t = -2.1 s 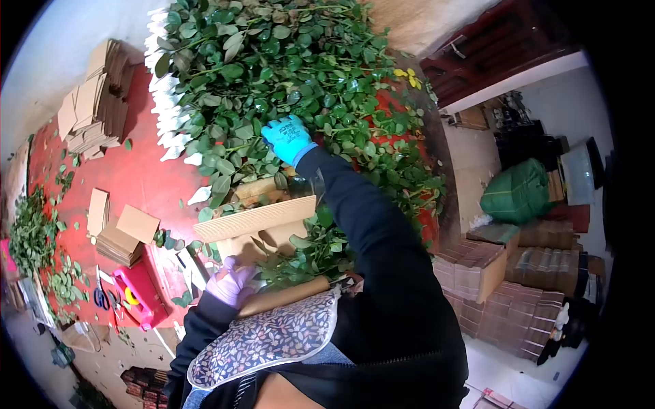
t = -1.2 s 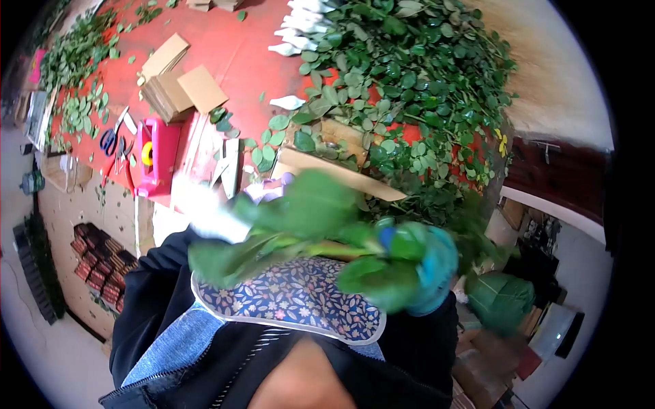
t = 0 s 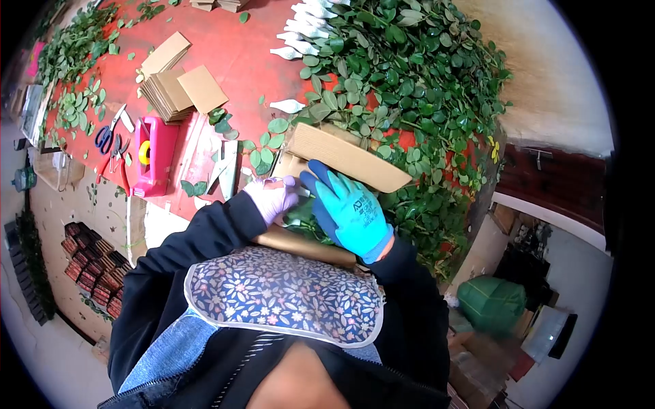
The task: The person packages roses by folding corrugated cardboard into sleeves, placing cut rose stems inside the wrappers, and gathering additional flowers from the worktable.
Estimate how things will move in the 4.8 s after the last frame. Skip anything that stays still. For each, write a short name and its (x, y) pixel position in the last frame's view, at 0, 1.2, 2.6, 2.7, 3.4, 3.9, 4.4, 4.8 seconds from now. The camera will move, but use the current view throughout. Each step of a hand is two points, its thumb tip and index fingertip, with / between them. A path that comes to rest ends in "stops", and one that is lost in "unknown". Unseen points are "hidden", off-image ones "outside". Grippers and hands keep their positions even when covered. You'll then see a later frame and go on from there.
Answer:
leafy rose with white bud cap: (358, 119) (372, 103) hidden hidden hidden hidden hidden hidden
leafy rose with white bud cap: hidden hidden hidden hidden hidden (367, 137) (357, 218) (363, 199)
left hand: (284, 208)/(289, 202) (285, 209)/(297, 186) (285, 208)/(297, 186) (285, 209)/(299, 192) (286, 213)/(294, 193) (295, 217)/(305, 196) (290, 208)/(301, 192) (289, 202)/(311, 170)
right hand: (320, 202)/(308, 174) (397, 127)/(389, 110) (376, 202)/(372, 200) (377, 205)/(373, 201) (417, 122)/(415, 112) (387, 127)/(381, 124) (421, 234)/(423, 211) (380, 221)/(387, 198)

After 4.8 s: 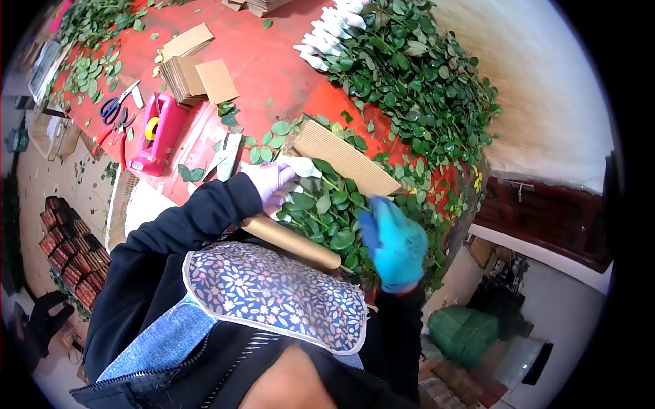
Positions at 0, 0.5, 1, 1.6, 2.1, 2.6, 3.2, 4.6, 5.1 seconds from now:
left hand: (281, 199)/(306, 171) (301, 177)/(309, 174) (293, 187)/(298, 186) (298, 171)/(289, 172) (252, 139)/(254, 135) (275, 161)/(274, 163) (275, 183)/(277, 176) (134, 227)/(129, 215) (271, 213)/(259, 207)
right hand: (368, 219)/(377, 197) (325, 188)/(327, 174) (325, 188)/(328, 181) (327, 192)/(329, 189) (328, 193)/(331, 187) (327, 195)/(330, 183) (314, 211)/(313, 195) (315, 219)/(313, 199) (296, 223)/(302, 224)

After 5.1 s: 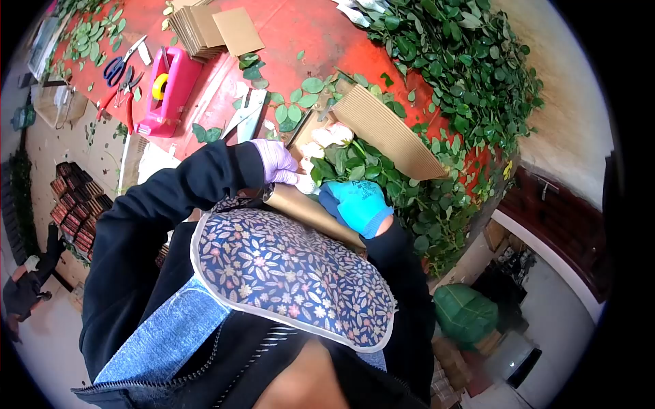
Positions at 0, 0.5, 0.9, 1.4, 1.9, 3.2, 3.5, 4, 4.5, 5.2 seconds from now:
left hand: (298, 182)/(284, 174) (183, 179)/(167, 173) (278, 186)/(307, 189) (295, 181)/(310, 185) (306, 189)/(319, 185) (302, 182)/(322, 175) (302, 181)/(321, 177) (312, 176)/(329, 164) (326, 156)/(323, 169) (317, 177)/(325, 167)
right hand: (325, 195)/(331, 196) (321, 197)/(327, 199) (323, 195)/(332, 196) (328, 189)/(335, 185) (339, 174)/(342, 172) (353, 168)/(358, 157) (344, 167)/(352, 163) (349, 174)/(347, 153) (348, 172)/(348, 161) (346, 166)/(351, 137)

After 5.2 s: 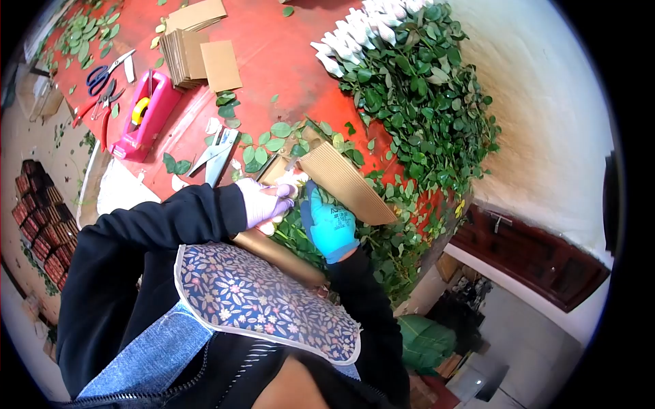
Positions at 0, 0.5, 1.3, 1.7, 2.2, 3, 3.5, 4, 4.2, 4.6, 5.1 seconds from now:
left hand: (281, 217)/(288, 208) (242, 187)/(261, 186) (268, 219)/(285, 220) (231, 161)/(254, 166) (259, 195)/(282, 199) (266, 200)/(290, 207) (265, 210)/(282, 211) (280, 207)/(290, 199) (287, 207)/(292, 203) (274, 210)/(288, 204) (289, 198)/(303, 189)
right hand: (307, 208)/(313, 182) (311, 210)/(315, 202) (310, 203)/(311, 202) (306, 221)/(308, 209) (303, 217)/(305, 214) (297, 227)/(301, 224) (306, 201)/(314, 200) (306, 203)/(310, 196) (303, 202)/(307, 194) (307, 194)/(308, 193) (318, 191)/(318, 193)

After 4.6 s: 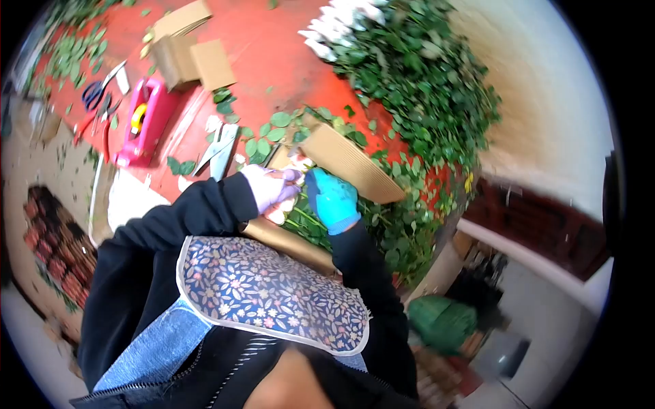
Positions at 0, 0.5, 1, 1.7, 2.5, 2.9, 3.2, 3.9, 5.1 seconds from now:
large corrugated cardboard wrapper: (322, 199) (322, 199) (298, 189) (331, 174) (315, 180) (320, 180) (320, 180) (320, 180) (326, 181)
small cardboard rectangle: (213, 64) (213, 64) (213, 64) (213, 64) (213, 64) (235, 54) (265, 55) (317, 170) (308, 169)
left hand: (280, 199)/(293, 191) (294, 186)/(306, 175) (283, 145)/(294, 145) (307, 188)/(321, 181) (269, 119)/(281, 118) (240, 74)/(238, 60) (239, 70)/(238, 41) (305, 167)/(298, 174) (304, 162)/(283, 149)
right hand: (311, 180)/(313, 179) (322, 176)/(322, 178) (327, 252)/(330, 227) (377, 177)/(375, 173) (319, 170)/(321, 148) (315, 177)/(320, 149) (320, 179)/(323, 150) (333, 185)/(331, 174) (325, 167)/(342, 170)

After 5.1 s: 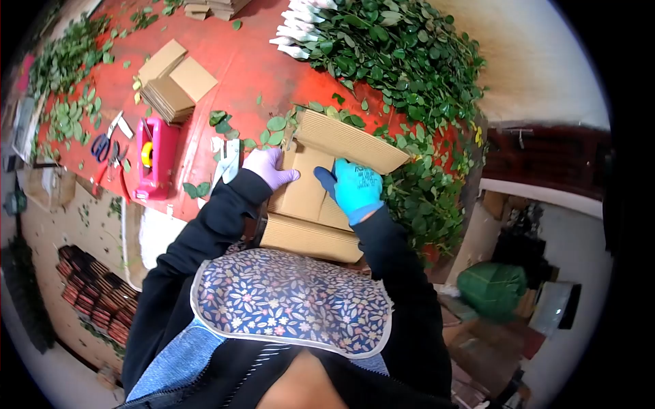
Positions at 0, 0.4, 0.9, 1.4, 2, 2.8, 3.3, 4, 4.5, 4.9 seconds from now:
small cardboard rectangle: (302, 184) (300, 184) (306, 191) (302, 189) (308, 191) (320, 190) stops
leafy rose with white bud cap: hidden hidden hidden hidden hidden (402, 14) (360, 99) (349, 106) stops
leafy rose with white bud cap: hidden hidden hidden hidden hidden hidden hidden (385, 62) (377, 81) (381, 65)
left hand: (298, 177)/(275, 169) (300, 176)/(275, 171) (297, 187)/(273, 178) (299, 209)/(309, 169) (295, 212)/(306, 166) (299, 217)/(310, 175) (299, 218)/(309, 174) (300, 219)/(310, 174) stops
right hand: (319, 176)/(338, 172) (305, 213)/(308, 172) (306, 220)/(310, 178) (303, 218)/(317, 178) (389, 179)/(387, 162) (418, 26)/(418, 17) (387, 98)/(388, 91) (391, 68)/(388, 60) (383, 85)/(376, 73) (385, 51)/(391, 20)

